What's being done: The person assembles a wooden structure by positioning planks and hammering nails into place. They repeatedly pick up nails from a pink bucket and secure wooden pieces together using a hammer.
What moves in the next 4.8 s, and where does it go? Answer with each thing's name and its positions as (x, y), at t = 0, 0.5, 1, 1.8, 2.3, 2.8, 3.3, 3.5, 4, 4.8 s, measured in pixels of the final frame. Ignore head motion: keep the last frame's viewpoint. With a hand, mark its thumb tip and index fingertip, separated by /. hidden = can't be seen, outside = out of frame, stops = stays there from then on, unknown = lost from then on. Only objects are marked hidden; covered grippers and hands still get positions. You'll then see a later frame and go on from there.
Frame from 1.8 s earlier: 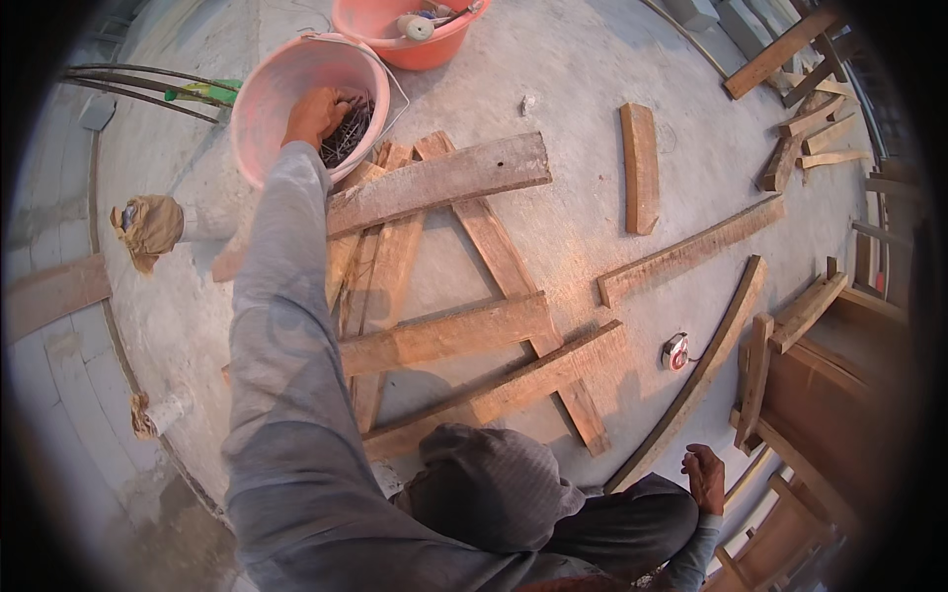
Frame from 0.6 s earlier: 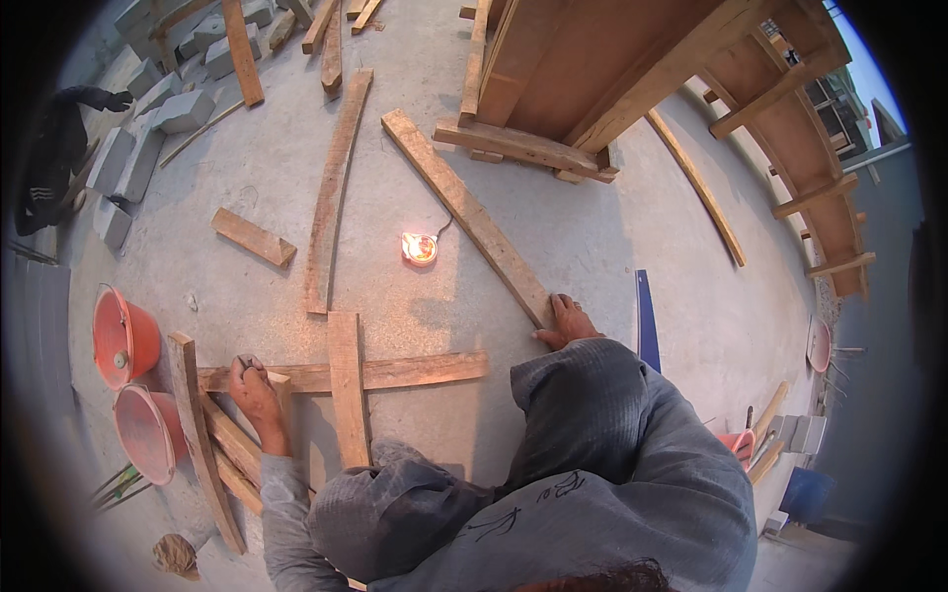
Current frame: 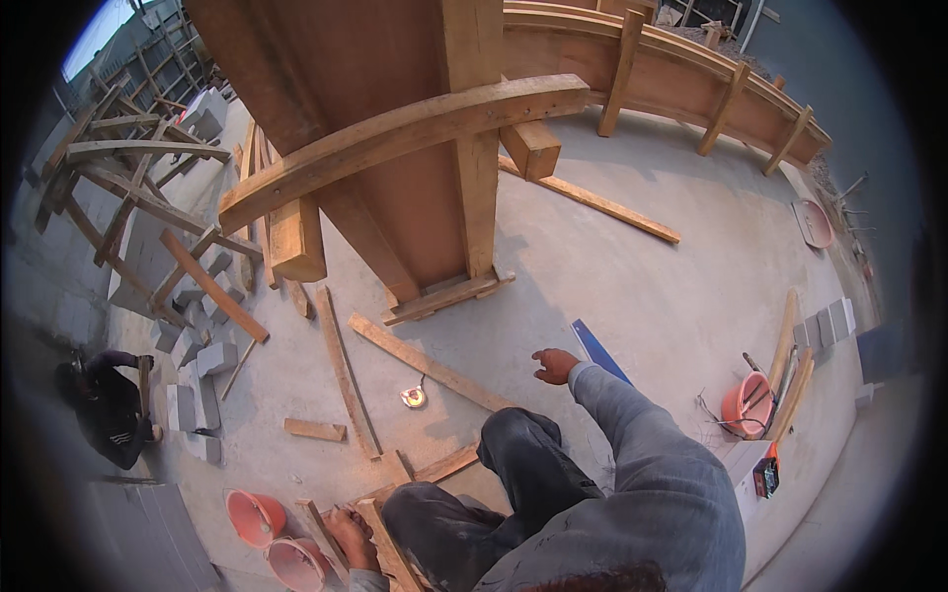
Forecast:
red claw hammer: hidden hidden hidden hidden (463, 6) (463, 6) (463, 6) (463, 6) outside outside
handful of nails: (344, 512) outside (816, 378) outside outside outside outside outside outside hidden
left hand: (345, 508)/(349, 512) outside (812, 354)/(817, 369) outside/(681, 2) outside outside outside outside outside/(455, 1) outside
right hand: (538, 373)/(533, 357) (670, 484)/(663, 468) (791, 409)/(784, 401) (784, 238)/(777, 245) (752, 146)/(748, 149) (669, 50)/(666, 54) outside outside outside outside

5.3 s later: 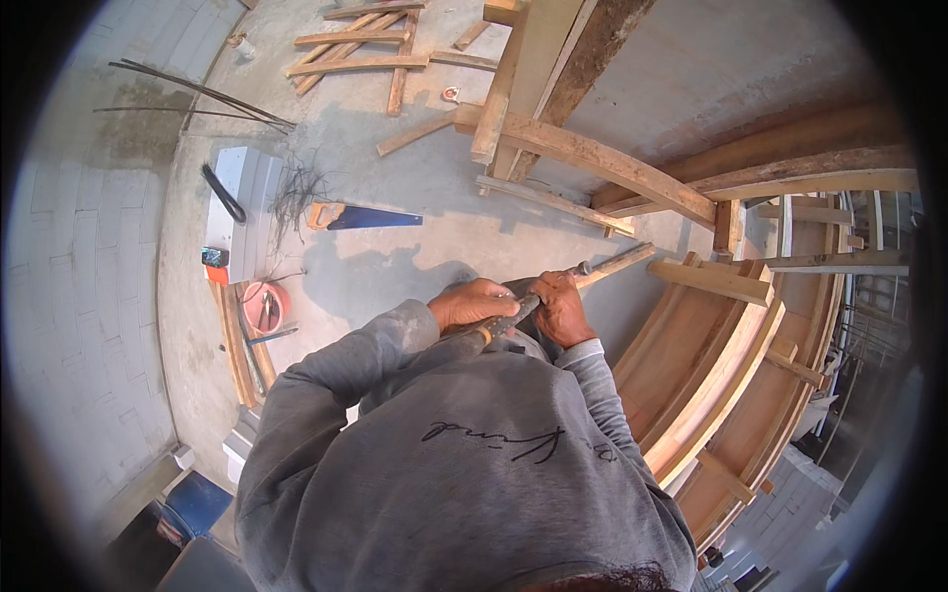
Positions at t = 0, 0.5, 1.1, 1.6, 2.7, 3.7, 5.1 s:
red claw hammer: (526, 306) (402, 235) (431, 261) (407, 255) (413, 216) (389, 235) (519, 183)
long gray wooden plank: (422, 130) (422, 130) (422, 130) (422, 130) (438, 119) (444, 242) (583, 197)
handful of nails: hidden hidden (258, 166) (314, 101) hidden hidden hidden
left hand: (517, 307)/(513, 317) (357, 242)/(363, 230) (256, 171)/(260, 179) (316, 111)/(314, 107) (413, 132)/(403, 121) (389, 202)/(389, 203) (591, 198)/(594, 184)
right hand: (536, 303)/(530, 294) (363, 205)/(362, 213) (404, 224)/(404, 226) (415, 235)/(413, 232) (401, 216)/(395, 216) (412, 245)/(408, 239) (532, 191)/(526, 197)

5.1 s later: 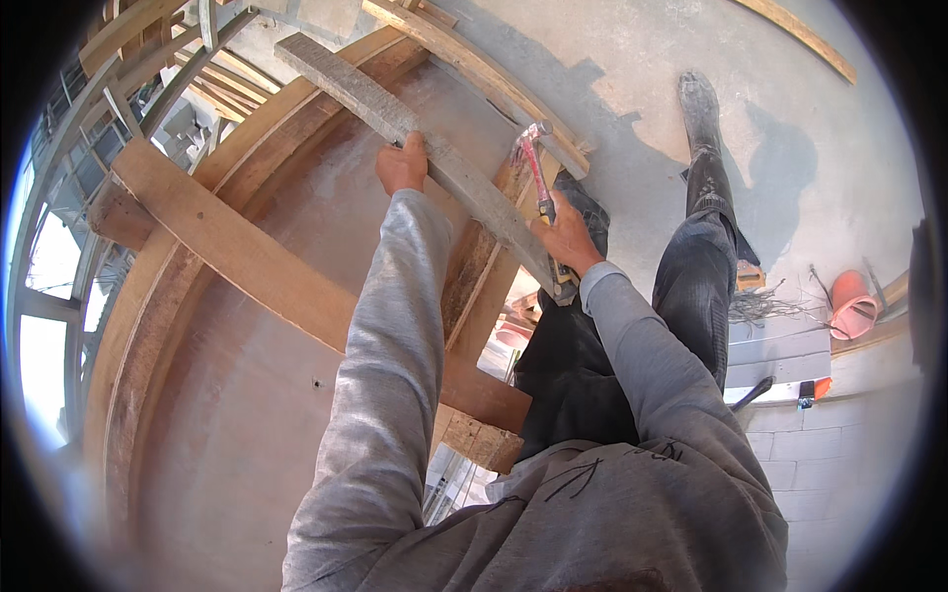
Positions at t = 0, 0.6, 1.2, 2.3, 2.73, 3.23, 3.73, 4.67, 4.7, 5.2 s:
red claw hammer: (544, 200) (558, 224) (543, 214) (523, 190) (527, 191) (524, 196) (519, 192) (568, 167) (569, 164) (581, 163)
long gray wooden plank: (432, 154) (435, 163) (417, 149) (415, 141) (419, 145) (426, 151) (424, 149) (441, 146) stops
left hand: (417, 136)/(405, 151) (415, 142)/(408, 158) (414, 143)/(406, 163) (414, 135)/(406, 156) (413, 134)/(407, 157) (420, 139)/(413, 162) (419, 136)/(410, 158) (525, 159)/(528, 162) (525, 161)/(528, 162) (533, 173)/(535, 175)
right hand: (530, 227)/(547, 201) (538, 255)/(562, 227) (522, 242)/(543, 216) (507, 227)/(527, 198) (512, 218)/(531, 192) (506, 223)/(523, 194) (509, 220)/(524, 187) (539, 177)/(552, 171) (542, 173)/(555, 167) (556, 169)/(566, 164)

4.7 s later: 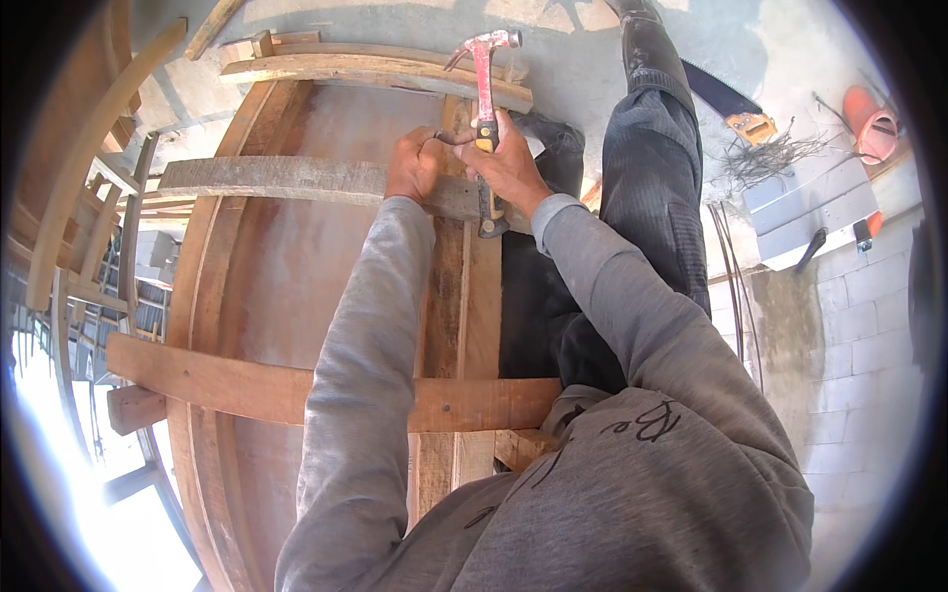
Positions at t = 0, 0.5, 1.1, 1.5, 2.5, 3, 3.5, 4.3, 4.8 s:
red claw hammer: (486, 121) (502, 109) (543, 215) (561, 217) (497, 131) (499, 130) (507, 138) (565, 218) (554, 242)
long gray wooden plank: (348, 181) (356, 184) (364, 189) (366, 188) (363, 186) (358, 186) (362, 182) (371, 185) (369, 189)
handful of nails: (441, 138) (454, 144) (459, 167) (468, 165) (464, 156) (453, 151) (430, 138) (471, 171) (473, 184)
steel nail: hidden hidden hidden hidden hidden hidden (464, 144) (488, 183) (489, 190)
left hand: (437, 145)/(445, 140) (457, 149)/(462, 148) (474, 175)/(472, 173) (473, 171)/(474, 161) (462, 166)/(471, 136) (467, 161)/(470, 150) (462, 147)/(469, 141) (483, 187)/(488, 185) (480, 194)/(482, 191)
right hand: (458, 151)/(473, 132) (476, 133)/(488, 118) (534, 241)/(547, 189) (543, 245)/(548, 218) (478, 157)/(486, 137) (480, 156)/(490, 141) (481, 154)/(493, 146) (552, 250)/(562, 224) (555, 282)/(565, 239)

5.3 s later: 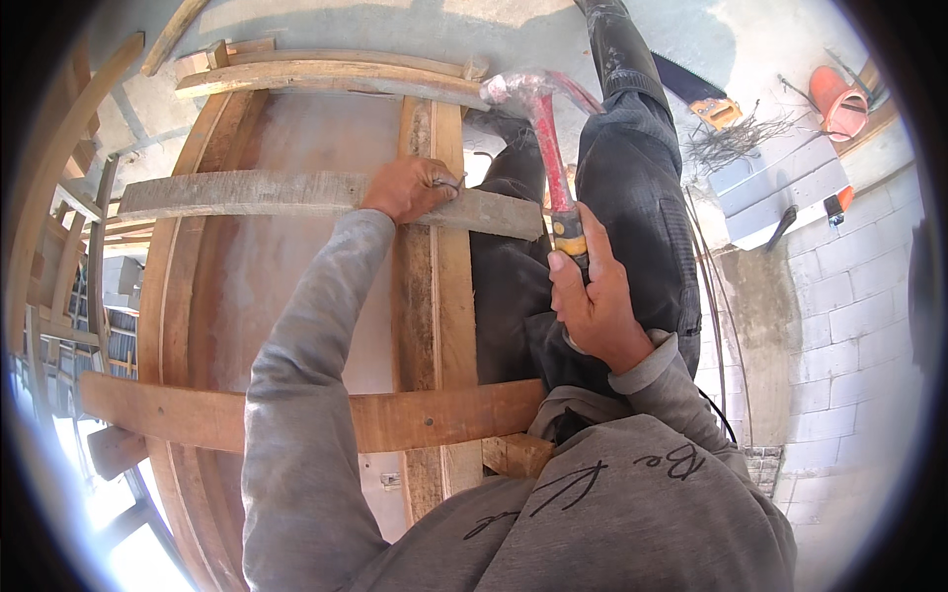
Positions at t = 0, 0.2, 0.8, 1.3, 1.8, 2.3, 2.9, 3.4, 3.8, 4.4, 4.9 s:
red claw hammer: (563, 210) (520, 246) (511, 278) (514, 274) (515, 273) (521, 254) (689, 220) (514, 285) (524, 271) (761, 186) (713, 263)
long gray wooden plank: (329, 192) (319, 199) (302, 199) (316, 199) (314, 201) (314, 204) (310, 192) (313, 202) (314, 201) (315, 210) (304, 188)
handful of nails: (441, 182) (432, 184) (394, 145) (406, 180) (408, 177) (403, 184) (403, 172) (405, 184) (405, 182) (408, 190) (400, 164)
steel nail: (461, 184) (450, 186) (448, 203) stops
left hand: (450, 190)/(452, 185) (441, 188)/(443, 186) (392, 154)/(405, 141) (393, 186)/(380, 194) (388, 186)/(380, 194) (389, 191)/(379, 198) (386, 183)/(378, 190) (388, 187)/(377, 191) (386, 184)/(374, 190) (388, 196)/(380, 199) (385, 183)/(374, 186)
right hand: (551, 259)/(565, 212) (525, 283)/(532, 239) (514, 319)/(518, 281) (516, 314)/(521, 285) (513, 313)/(521, 283) (525, 297)/(530, 257) (598, 252)/(610, 209) (528, 297)/(535, 261) (545, 298)/(552, 264) (636, 247)/(623, 240) (637, 253)/(609, 240)

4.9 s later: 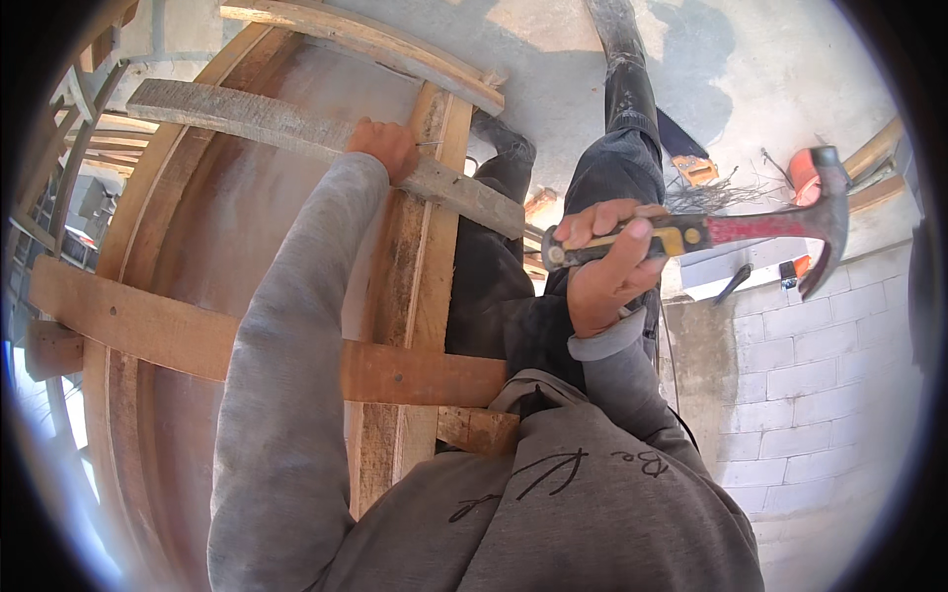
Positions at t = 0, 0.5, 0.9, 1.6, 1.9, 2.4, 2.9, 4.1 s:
red claw hammer: (696, 232) (509, 265) (499, 265) (655, 197) (658, 206) (632, 114) (228, 143) (404, 62)
long gray wooden plank: (329, 139) (330, 158) (330, 160) (306, 161) (306, 161) (306, 161) (308, 157) (313, 148)
handful of nails: (424, 144) (420, 151) (394, 123) (537, 200) (523, 170) (489, 108) hidden (164, 81)
left hand: (407, 155)/(393, 158) (405, 146)/(399, 138) (385, 129)/(393, 115) (528, 211)/(497, 175) (612, 254)/(596, 230) (509, 112)/(508, 114) (350, 141)/(339, 131) (165, 83)/(170, 82)
right hand: (641, 220)/(619, 211) (504, 293)/(527, 250) (513, 286)/(517, 270) (622, 223)/(624, 232) (619, 252)/(629, 242) (629, 184)/(628, 169) (267, 143)/(243, 115) (411, 101)/(414, 79)

